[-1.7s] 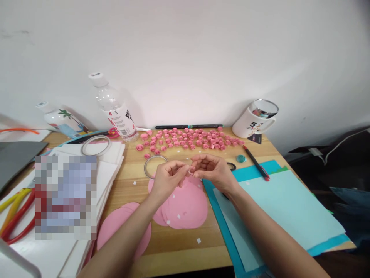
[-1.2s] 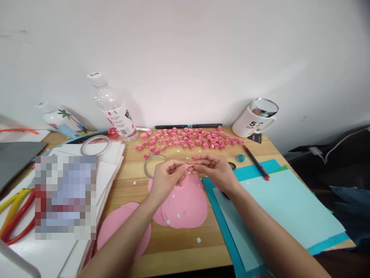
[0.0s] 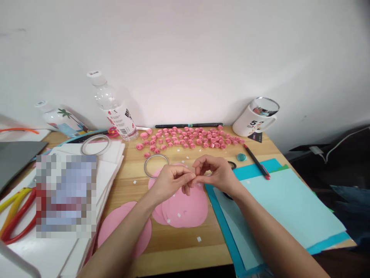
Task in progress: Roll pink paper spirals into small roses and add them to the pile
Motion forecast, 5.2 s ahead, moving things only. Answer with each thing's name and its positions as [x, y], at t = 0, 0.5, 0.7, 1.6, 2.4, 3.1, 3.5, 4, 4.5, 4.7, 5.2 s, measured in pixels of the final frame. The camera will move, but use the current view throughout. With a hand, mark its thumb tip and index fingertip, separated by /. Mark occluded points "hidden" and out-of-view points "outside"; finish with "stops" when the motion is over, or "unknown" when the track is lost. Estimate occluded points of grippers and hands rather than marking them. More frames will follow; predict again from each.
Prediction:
pink paper spiral: [194, 184] [196, 190] [195, 185] [191, 176] [189, 180] [187, 179] stops
left hand: [212, 174]/[209, 185] [216, 180]/[212, 190] [212, 172]/[209, 184] [206, 164]/[212, 165] [205, 162]/[209, 164] [203, 162]/[207, 166] [202, 161]/[206, 167] [206, 163]/[209, 166] stops
right hand: [207, 181]/[210, 169] [209, 189]/[213, 176] [210, 183]/[217, 175] [215, 160]/[216, 161] [213, 162]/[217, 159] [212, 160]/[213, 159] [212, 160]/[213, 158] [211, 163]/[214, 161] [212, 161]/[212, 157] stops

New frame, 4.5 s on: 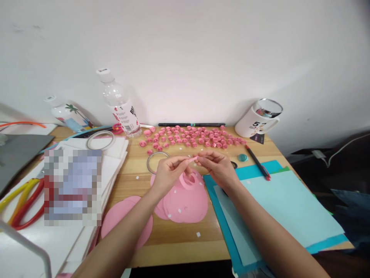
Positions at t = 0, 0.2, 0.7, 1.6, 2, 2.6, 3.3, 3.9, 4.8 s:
pink paper spiral: [188, 175] [188, 176] [189, 174] [188, 172] [188, 164] [188, 173] [193, 176] [193, 170] [193, 168]
left hand: [207, 159]/[210, 161] [207, 160]/[211, 161] [207, 160]/[211, 161] [204, 159]/[208, 159] [206, 162]/[207, 163] [205, 161]/[206, 160] [210, 162]/[211, 169] [209, 161]/[210, 170] [209, 162]/[212, 168]

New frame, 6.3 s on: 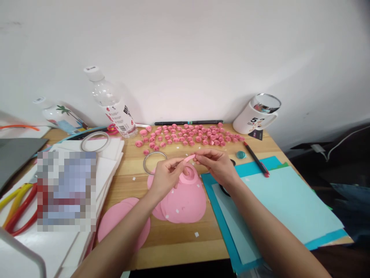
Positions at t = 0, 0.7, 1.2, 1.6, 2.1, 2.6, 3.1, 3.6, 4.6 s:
left hand: [202, 160]/[206, 162] [201, 161]/[205, 160] [202, 161]/[206, 161] [200, 157]/[201, 170] [202, 159]/[204, 172] [203, 159]/[205, 170] [204, 161]/[209, 160] stops

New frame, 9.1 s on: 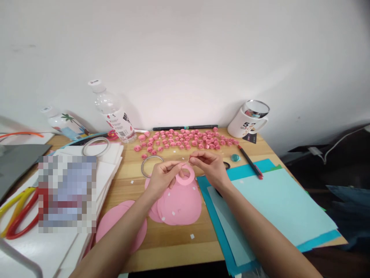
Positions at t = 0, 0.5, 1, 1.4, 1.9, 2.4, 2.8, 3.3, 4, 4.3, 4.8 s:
right hand: [206, 159]/[207, 156] [205, 161]/[209, 157] [206, 158]/[205, 155] [205, 162]/[209, 160] [203, 166]/[207, 163] [203, 165]/[205, 161] [203, 165]/[206, 162] [202, 166]/[208, 164] [202, 164]/[205, 162] [202, 165]/[205, 164] [202, 163]/[203, 160]

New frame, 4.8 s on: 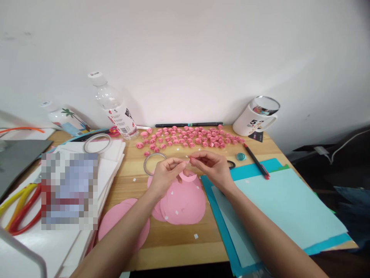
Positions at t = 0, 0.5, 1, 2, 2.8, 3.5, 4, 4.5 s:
pink paper spiral: [188, 170] [189, 166] [192, 166] [191, 166] [188, 168] [186, 163] stops
left hand: [204, 162]/[203, 165] [205, 165]/[204, 163] [206, 166]/[205, 161] [205, 164]/[206, 160] [203, 162]/[202, 162] [198, 159]/[195, 158] [200, 160]/[197, 158] [203, 163]/[200, 162]
right hand: [207, 161]/[208, 158] [208, 162]/[212, 156] [208, 163]/[214, 159] [207, 164]/[212, 159] [204, 165]/[206, 161] [201, 167]/[202, 158] [204, 162]/[205, 160] [205, 161]/[211, 155]

